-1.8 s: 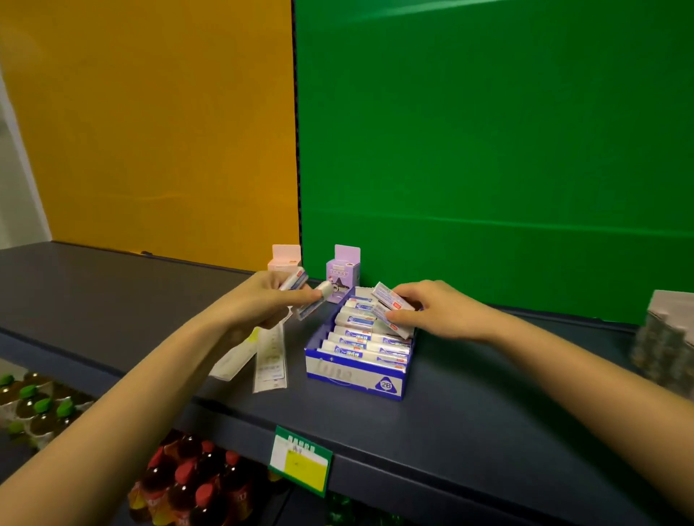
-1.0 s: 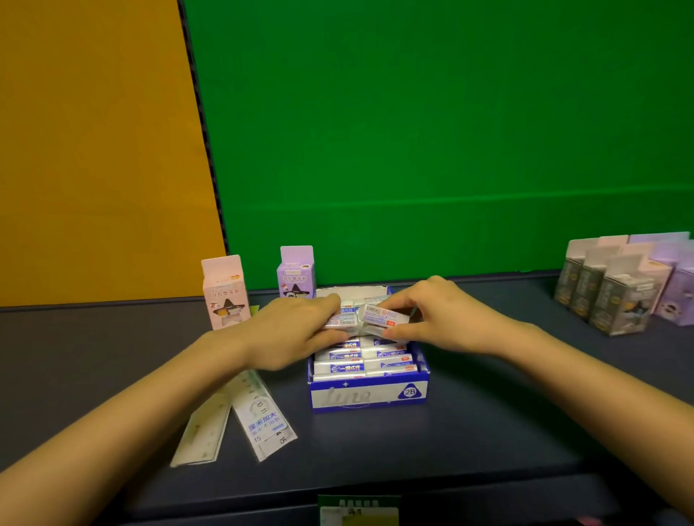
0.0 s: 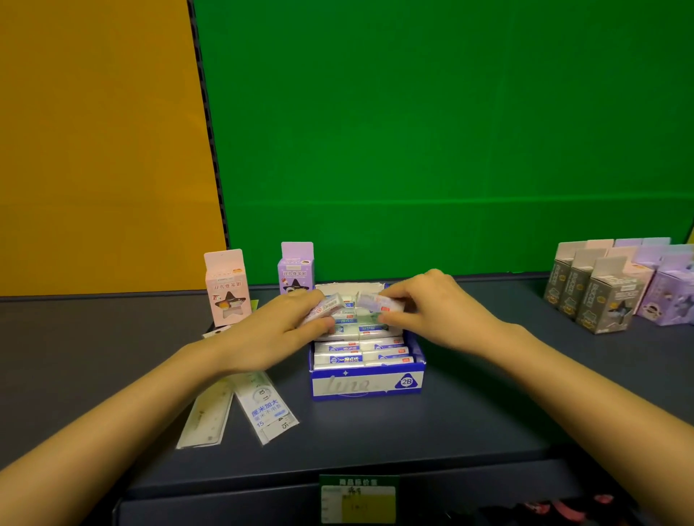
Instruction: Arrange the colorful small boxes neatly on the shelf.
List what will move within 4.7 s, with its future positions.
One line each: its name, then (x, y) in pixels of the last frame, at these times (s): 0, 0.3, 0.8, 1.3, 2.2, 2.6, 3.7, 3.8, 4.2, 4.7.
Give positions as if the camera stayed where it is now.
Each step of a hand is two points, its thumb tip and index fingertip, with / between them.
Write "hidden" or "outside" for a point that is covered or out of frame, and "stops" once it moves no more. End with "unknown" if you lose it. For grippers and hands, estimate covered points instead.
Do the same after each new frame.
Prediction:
white wrapped erasers: (323, 309) (322, 305) (331, 328) (342, 339) (338, 343) (338, 343) hidden hidden hidden hidden
white wrapped erasers: (378, 304) (372, 304) (382, 337) (378, 341) (381, 341) (381, 341) hidden hidden hidden hidden
small pink star-window box: (228, 290) (228, 290) (228, 290) (228, 290) (228, 290) (228, 290) (293, 237) (342, 251) (636, 348) outside
small purple star-window box: (296, 270) (296, 270) (296, 270) (296, 270) (296, 270) (296, 270) (388, 241) (439, 262) outside outside
left hand: (339, 320)/(333, 320) (337, 311)/(331, 318) (344, 337)/(334, 321) (348, 343)/(348, 322) (310, 320)/(315, 318) (218, 306)/(194, 287) (297, 234)/(299, 221) (344, 249)/(345, 235) (620, 347)/(612, 317) outside
right hand: (374, 312)/(379, 310) (365, 317)/(365, 313) (379, 336)/(364, 320) (380, 336)/(368, 326) (368, 324)/(366, 325) (301, 284)/(299, 259) (389, 219)/(401, 210) (441, 241)/(451, 229) outside outside

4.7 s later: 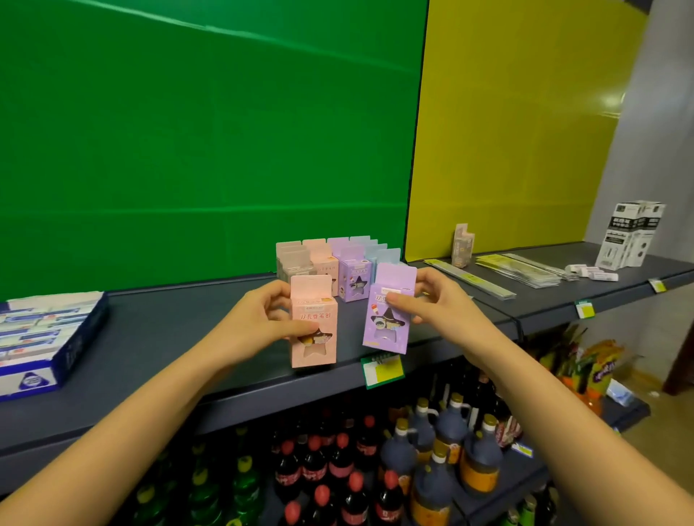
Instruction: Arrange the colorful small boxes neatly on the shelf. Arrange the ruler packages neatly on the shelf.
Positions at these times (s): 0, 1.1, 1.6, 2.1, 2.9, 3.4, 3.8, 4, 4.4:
small pink star-window box: (313, 323) (336, 276) (332, 262) (341, 250) (334, 264) (332, 277) stops
small purple star-window box: (388, 310) (367, 274) (366, 281) stops
left hand: (315, 328)/(310, 301) (349, 277)/(317, 263) (331, 266)/(319, 243) (342, 252)/(328, 228) (336, 263)/(322, 239) (333, 273)/(320, 245) (335, 265)/(322, 239) (354, 252)/(341, 246) (427, 281)/(417, 285)
right hand: (387, 292)/(392, 276) (365, 272)/(361, 246) (369, 271)/(363, 246) (370, 268)/(363, 246) (371, 267)/(364, 246) (370, 266)/(362, 245) (374, 259)/(367, 243) (399, 244)/(392, 235) (462, 269)/(455, 269)

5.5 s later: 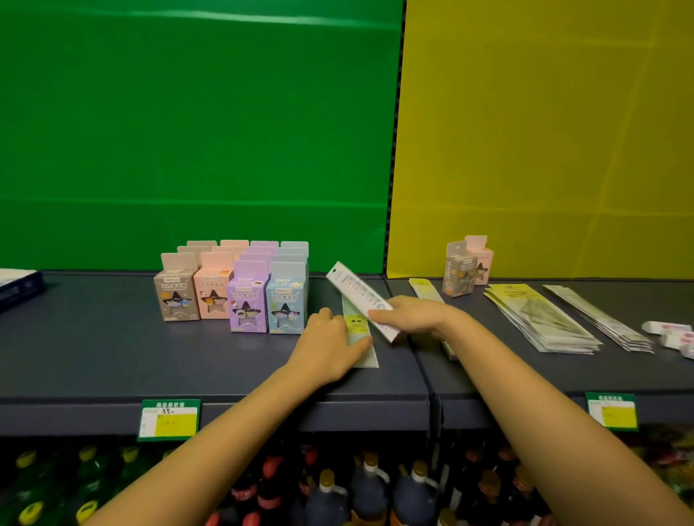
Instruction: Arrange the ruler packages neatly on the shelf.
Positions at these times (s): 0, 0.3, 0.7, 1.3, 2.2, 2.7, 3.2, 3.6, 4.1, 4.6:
white ruler package: (364, 300) (396, 289) (419, 287) (434, 290) (579, 281) (614, 281) (628, 286) (602, 309) (608, 308) (608, 308)
yellow-label ruler package: (359, 329) (362, 321) (368, 324) (372, 317) (445, 304) (464, 313) (452, 315) (464, 310) stops
white wrapped erasers: (683, 344) (683, 344) (683, 344) (683, 344) (683, 344) (683, 344) (683, 344) (683, 344) (683, 344) outside
left hand: (368, 333)/(344, 332) (376, 333)/(342, 321) (370, 338)/(345, 340) (369, 335)/(351, 327) (440, 308)/(436, 322) (447, 312)/(455, 335) (453, 317)/(431, 314) (488, 309)/(471, 312) (592, 312)/(579, 314) (688, 317)/(678, 309)
right hand: (365, 312)/(374, 315) (400, 303)/(400, 300) (421, 301)/(416, 300) (435, 303)/(429, 303) (592, 293)/(582, 305) (625, 293)/(614, 302) (641, 292)/(624, 298) (618, 314)/(624, 329) (681, 308)/(671, 309) outside/(686, 331)

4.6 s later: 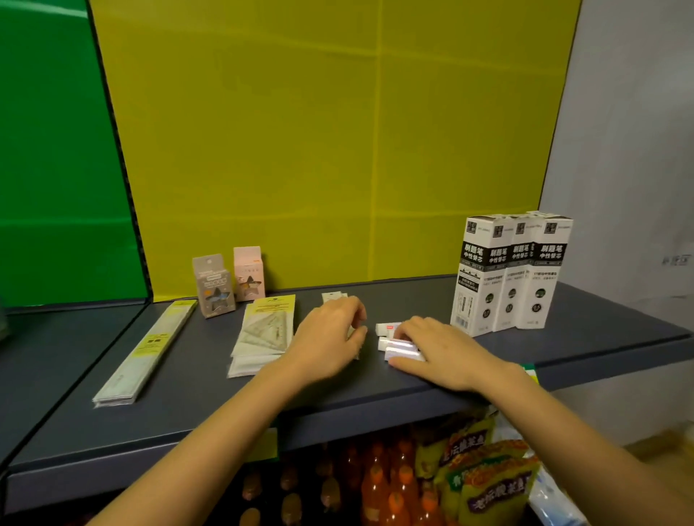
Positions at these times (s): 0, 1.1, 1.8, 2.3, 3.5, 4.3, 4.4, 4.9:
white wrapped erasers: (387, 331) (424, 331) (421, 323) (146, 348) hidden hidden outside outside
white wrapped erasers: (402, 349) (477, 319) (481, 306) (304, 308) outside outside outside outside
left hand: (368, 320)/(367, 313) (441, 337)/(398, 312) (431, 330)/(412, 329) (177, 332)/(160, 357) unknown
right hand: (386, 355)/(391, 332) (457, 313)/(467, 306) (459, 299)/(463, 303) (273, 312)/(286, 305) outside outside outside outside

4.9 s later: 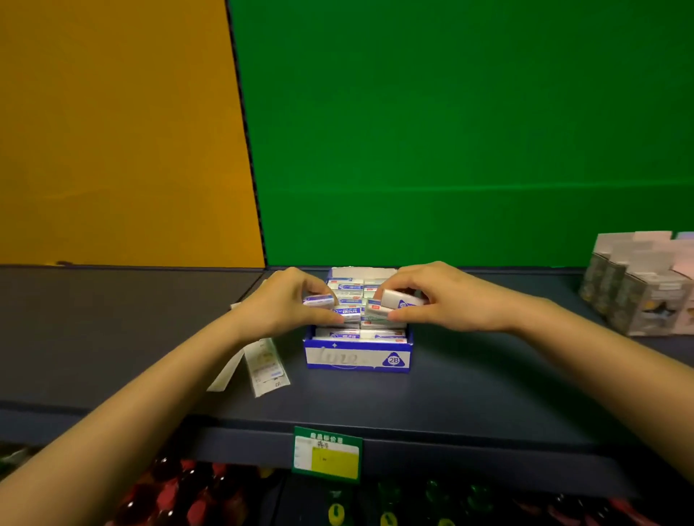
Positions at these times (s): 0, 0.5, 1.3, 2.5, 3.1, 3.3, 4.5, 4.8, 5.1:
white wrapped erasers: (325, 305) (330, 317) (315, 297) (335, 328) (343, 333) (343, 334) hidden hidden hidden
white wrapped erasers: (393, 304) (390, 314) (388, 299) (369, 332) (376, 337) (375, 336) hidden hidden hidden
white ruler package: (264, 363) (264, 363) (264, 363) (264, 363) (264, 363) (264, 363) (264, 363) (263, 345) (261, 339)
yellow-label ruler package: (227, 370) (227, 370) (227, 370) (227, 370) (227, 370) (227, 370) (227, 370) (225, 337) (217, 338)
left hand: (350, 315)/(345, 304) (346, 327)/(345, 307) (343, 310)/(342, 307) (336, 331)/(346, 314) (339, 332)/(348, 320) (338, 333)/(347, 322) (248, 348)/(228, 338) (236, 347)/(223, 337) (234, 355)/(205, 351)
right hand: (384, 311)/(374, 298) (375, 322)/(368, 301) (367, 307)/(369, 303) (383, 339)/(377, 333) (389, 337)/(384, 329) (387, 338)/(384, 329) (244, 337)/(288, 338) (238, 346)/(285, 330) (237, 343)/(278, 328)

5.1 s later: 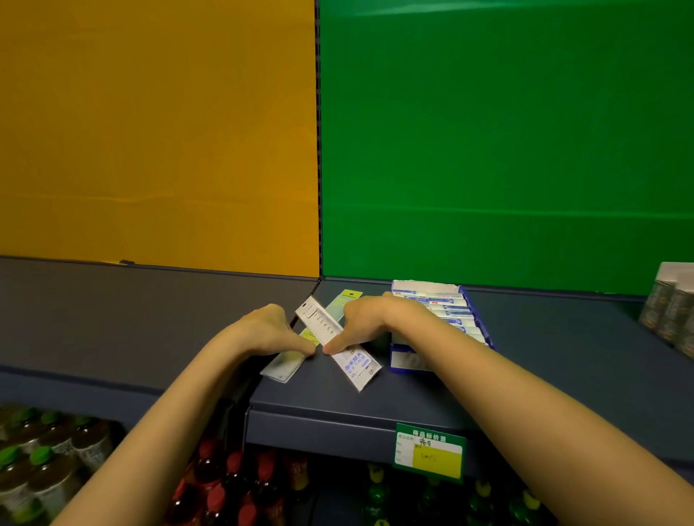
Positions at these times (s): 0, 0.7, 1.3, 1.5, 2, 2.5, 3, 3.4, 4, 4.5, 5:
white ruler package: (337, 343) (390, 280) (553, 308) outside outside outside outside outside outside outside outside
yellow-label ruler package: (309, 336) (307, 323) (436, 298) (627, 326) outside outside outside outside outside outside outside
left hand: (318, 355)/(289, 350) (311, 337)/(289, 341) (382, 301)/(393, 311) (492, 323)/(508, 334) outside outside outside outside outside outside outside
right hand: (319, 344)/(350, 334) (376, 275)/(384, 293) (525, 292)/(517, 312) (668, 329)/(653, 349) outside outside outside outside outside outside outside

